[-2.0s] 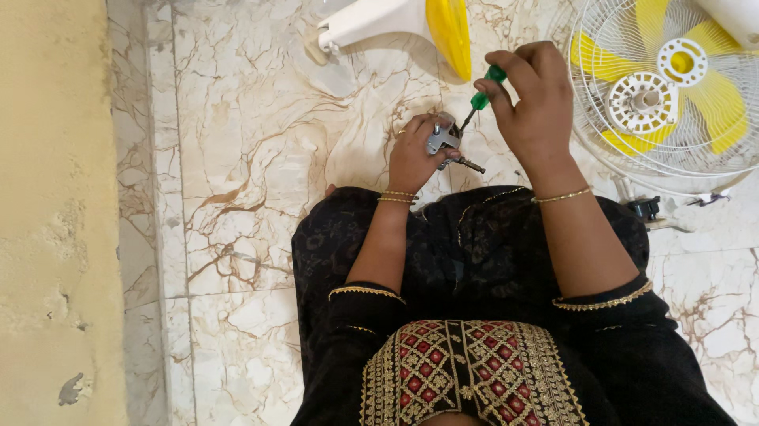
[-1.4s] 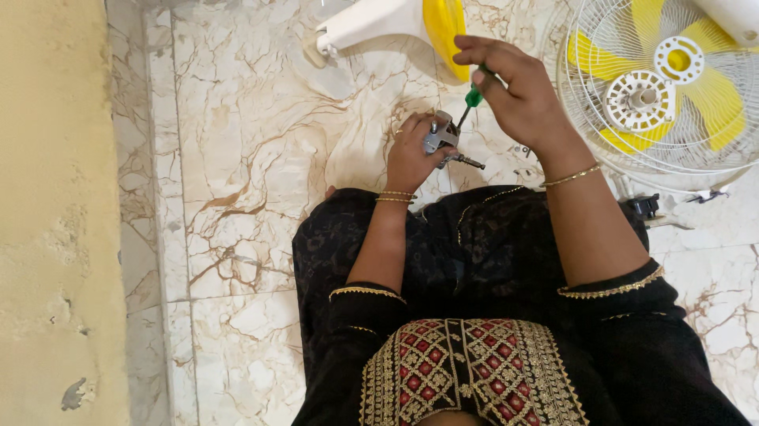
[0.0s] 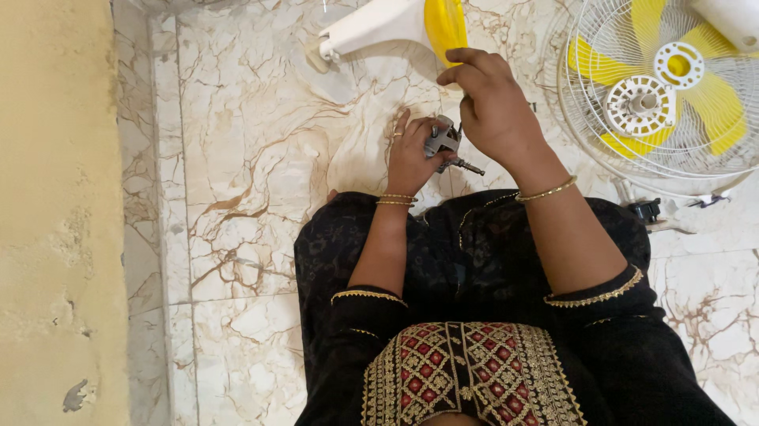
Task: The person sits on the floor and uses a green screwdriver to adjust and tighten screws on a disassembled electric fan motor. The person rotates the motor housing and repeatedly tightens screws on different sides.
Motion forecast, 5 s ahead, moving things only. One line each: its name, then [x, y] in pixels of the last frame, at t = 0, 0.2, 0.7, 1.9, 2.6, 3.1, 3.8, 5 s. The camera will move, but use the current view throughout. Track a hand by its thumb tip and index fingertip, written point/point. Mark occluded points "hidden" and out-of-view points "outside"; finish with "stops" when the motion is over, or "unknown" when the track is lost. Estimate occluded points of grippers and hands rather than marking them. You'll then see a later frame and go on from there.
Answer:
green-handled screwdriver: [461, 122] [473, 99] [481, 102] [511, 133] [537, 126] [556, 69] [503, 120] [497, 152]
left hand: [454, 157]/[443, 128] [454, 157]/[443, 126] [455, 156]/[444, 126] [454, 153]/[443, 124] [453, 154]/[443, 126] [450, 156]/[438, 127] [442, 154]/[426, 134] [448, 156]/[429, 135]
right hand: [464, 93]/[446, 76] [445, 91]/[454, 59] [460, 88]/[453, 46] [454, 93]/[466, 72] [459, 89]/[445, 72] [534, 69]/[530, 65] [497, 144]/[502, 139] [469, 159]/[483, 153]

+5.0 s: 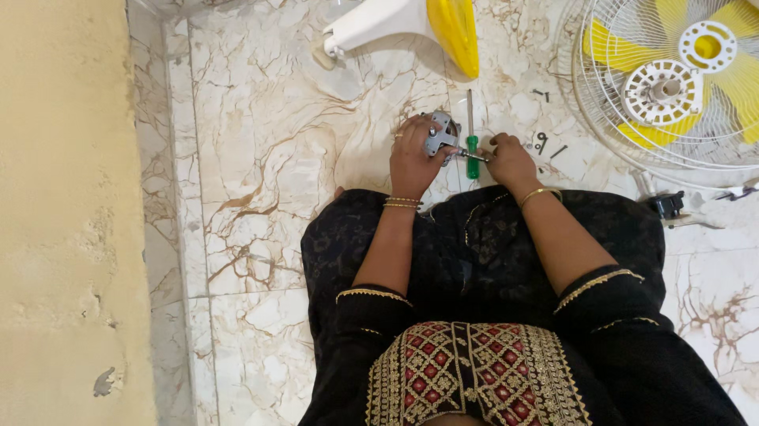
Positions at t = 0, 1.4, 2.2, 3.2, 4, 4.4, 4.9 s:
gray metal fan motor: [442, 137] [437, 129] [437, 133] [443, 140] [434, 149] stops
left hand: [456, 150]/[436, 129] [440, 149]/[421, 139] [452, 157]/[418, 118] [455, 163]/[420, 132] [459, 166]/[428, 118] [450, 173]/[434, 123] [448, 166]/[433, 129]
right hand: [480, 152]/[496, 145] [472, 127]/[470, 125] [465, 133]/[468, 134] [466, 152]/[465, 126] [452, 157]/[449, 167] [453, 164]/[458, 173] [449, 162]/[453, 172]

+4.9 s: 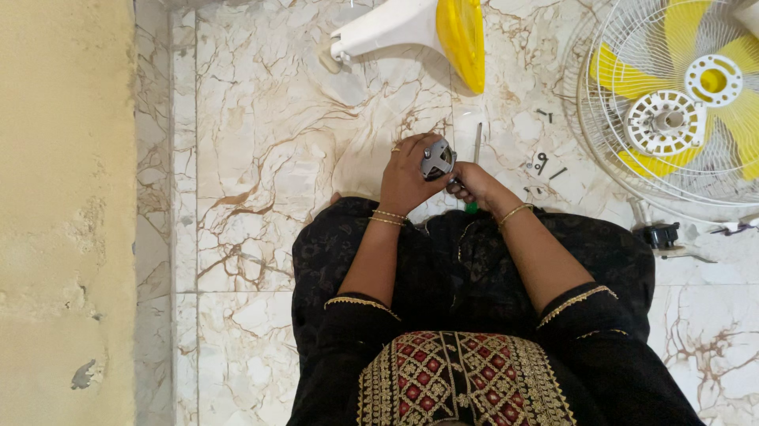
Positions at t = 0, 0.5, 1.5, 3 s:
green-handled screwdriver: [476, 162] [481, 177] [541, 126] [512, 136]
right hand: [451, 171]/[454, 181] [470, 156]/[475, 166] [538, 106]/[561, 101] [484, 133]/[504, 89]

